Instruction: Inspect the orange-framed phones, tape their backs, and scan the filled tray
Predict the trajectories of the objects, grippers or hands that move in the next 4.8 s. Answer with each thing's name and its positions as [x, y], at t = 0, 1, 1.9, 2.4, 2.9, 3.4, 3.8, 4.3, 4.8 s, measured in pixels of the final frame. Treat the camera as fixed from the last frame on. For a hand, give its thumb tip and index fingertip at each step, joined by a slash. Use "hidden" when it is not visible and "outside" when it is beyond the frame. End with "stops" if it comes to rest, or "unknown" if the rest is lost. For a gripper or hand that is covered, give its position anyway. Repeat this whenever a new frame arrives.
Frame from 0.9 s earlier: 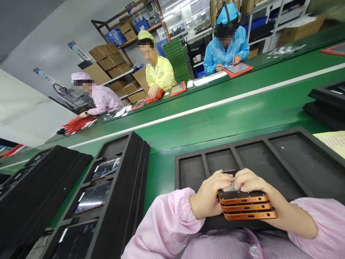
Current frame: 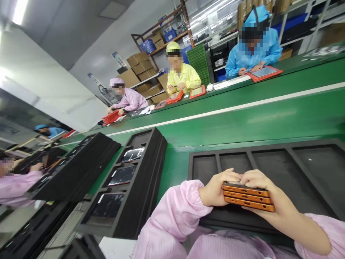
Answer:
orange-framed phone: [245, 189] [246, 198] [254, 201] [239, 186] [235, 185] [234, 183] [235, 186] [234, 184] [238, 184]
orange-framed phone: [248, 198] [251, 215] [259, 219] [246, 186] [240, 183] [239, 181] [241, 184] [240, 183] [245, 185]
orange-framed phone: [250, 205] [254, 223] [261, 228] [251, 187] [245, 179] [244, 175] [246, 180] [246, 181] [252, 187]
left hand: [243, 201]/[241, 190] [242, 204]/[241, 196] [243, 203]/[247, 195] [246, 182]/[252, 184] [232, 161]/[231, 148] [234, 159]/[231, 148] [235, 160]/[231, 148] [237, 166]/[232, 146] [240, 168]/[233, 158]
right hand: [243, 198]/[245, 189] [248, 207]/[252, 202] [254, 224]/[256, 209] [235, 149]/[233, 145] [235, 155]/[227, 151] [234, 155]/[227, 150] [232, 158]/[229, 151] [236, 167]/[228, 150] [233, 163]/[233, 147]

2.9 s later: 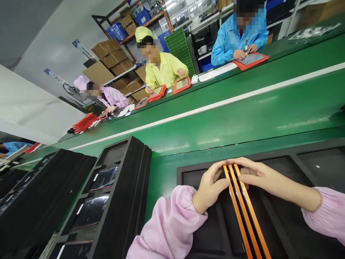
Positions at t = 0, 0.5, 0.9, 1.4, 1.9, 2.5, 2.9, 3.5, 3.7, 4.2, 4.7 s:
orange-framed phone: [237, 212] [235, 209] [236, 212] [238, 212] [245, 217] hidden hidden hidden hidden [219, 193] [222, 182]
orange-framed phone: [245, 212] [243, 209] [244, 212] [245, 214] [255, 221] hidden hidden hidden hidden hidden [251, 217]
orange-framed phone: [252, 212] [250, 209] [253, 213] [254, 214] [262, 222] [251, 207] [255, 214] [241, 193] [242, 198] [247, 195] outside
left hand: [231, 183]/[228, 162] [235, 185]/[228, 163] [236, 185]/[227, 163] [241, 197]/[229, 159] [244, 197]/[232, 175] [249, 216]/[251, 192] [257, 222]/[258, 195] [246, 206]/[243, 190] [229, 179]/[234, 172] [227, 176]/[229, 170] [245, 204]/[239, 179]
right hand: [236, 176]/[223, 166] [234, 178]/[223, 164] [230, 177]/[225, 164] [238, 195]/[224, 163] [234, 190]/[231, 161] unknown

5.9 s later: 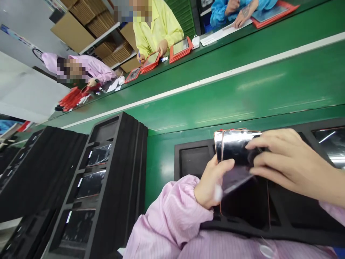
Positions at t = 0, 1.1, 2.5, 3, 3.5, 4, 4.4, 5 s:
orange-framed phone: [218, 155] [251, 193] [224, 157] stops
orange-framed phone: [245, 180] [300, 194] stops
orange-framed phone: [91, 184] [91, 184] [91, 184] [81, 187] [144, 203] [241, 144] [237, 146] [258, 172]
left hand: [238, 159]/[236, 153] [273, 197]/[261, 180] [114, 178]/[109, 165] [97, 167]/[95, 166] [42, 179]/[106, 196] [213, 134]/[227, 134] [235, 152]/[231, 134] [253, 174]/[252, 161]
right hand: [254, 165]/[258, 167] [268, 164]/[255, 168] unknown

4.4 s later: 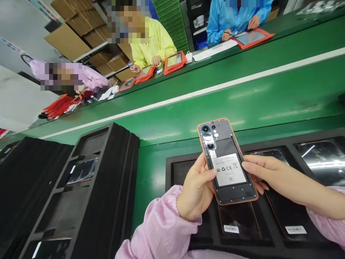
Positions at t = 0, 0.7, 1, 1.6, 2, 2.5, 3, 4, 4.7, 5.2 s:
orange-framed phone: [227, 161] [248, 189] [249, 195] [249, 194] [249, 192] [247, 193] [242, 186] [234, 180] [255, 199] [252, 197]
left hand: [223, 170]/[220, 150] [242, 193]/[242, 178] [241, 188]/[242, 183] [243, 192]/[248, 185] [244, 193]/[248, 185] [246, 190]/[252, 183] [284, 251]/[238, 157] [239, 187]/[236, 161] [226, 233]/[236, 189] [225, 220]/[234, 186]
right hand: [236, 162]/[241, 177] [248, 163]/[240, 163] [248, 167]/[236, 165] [250, 172]/[238, 169] [253, 172]/[237, 168] [252, 172]/[241, 170] [245, 189]/[232, 154] [263, 234]/[242, 234] [311, 256]/[277, 232] [303, 242]/[268, 218]

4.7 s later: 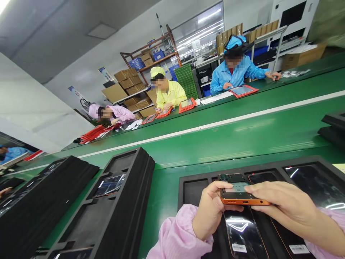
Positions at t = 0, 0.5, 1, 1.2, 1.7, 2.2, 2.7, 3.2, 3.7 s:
orange-framed phone: [241, 191] [240, 191] [239, 191] [239, 191] [238, 190] [232, 191] [246, 206] [250, 203] [251, 205]
left hand: [221, 201]/[231, 188] [222, 197]/[230, 187] [233, 204]/[231, 189] [235, 204]/[230, 188] [225, 197]/[228, 186] [216, 188]/[243, 189] [263, 249]/[231, 180] [271, 257]/[234, 184] [270, 246]/[239, 182]
right hand: [259, 203]/[248, 201] [254, 196]/[246, 196] [257, 201]/[248, 200] [255, 203]/[247, 198] [252, 198]/[245, 196] [249, 210]/[242, 209] [241, 188]/[232, 157] [244, 191]/[232, 158] [239, 172]/[235, 162]

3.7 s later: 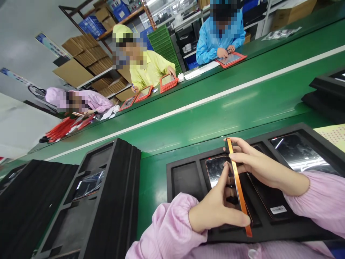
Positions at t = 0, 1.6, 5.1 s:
orange-framed phone: [238, 186] [234, 185] [199, 201]
left hand: [257, 228]/[227, 162] [218, 172]/[226, 181] [185, 191]/[184, 184]

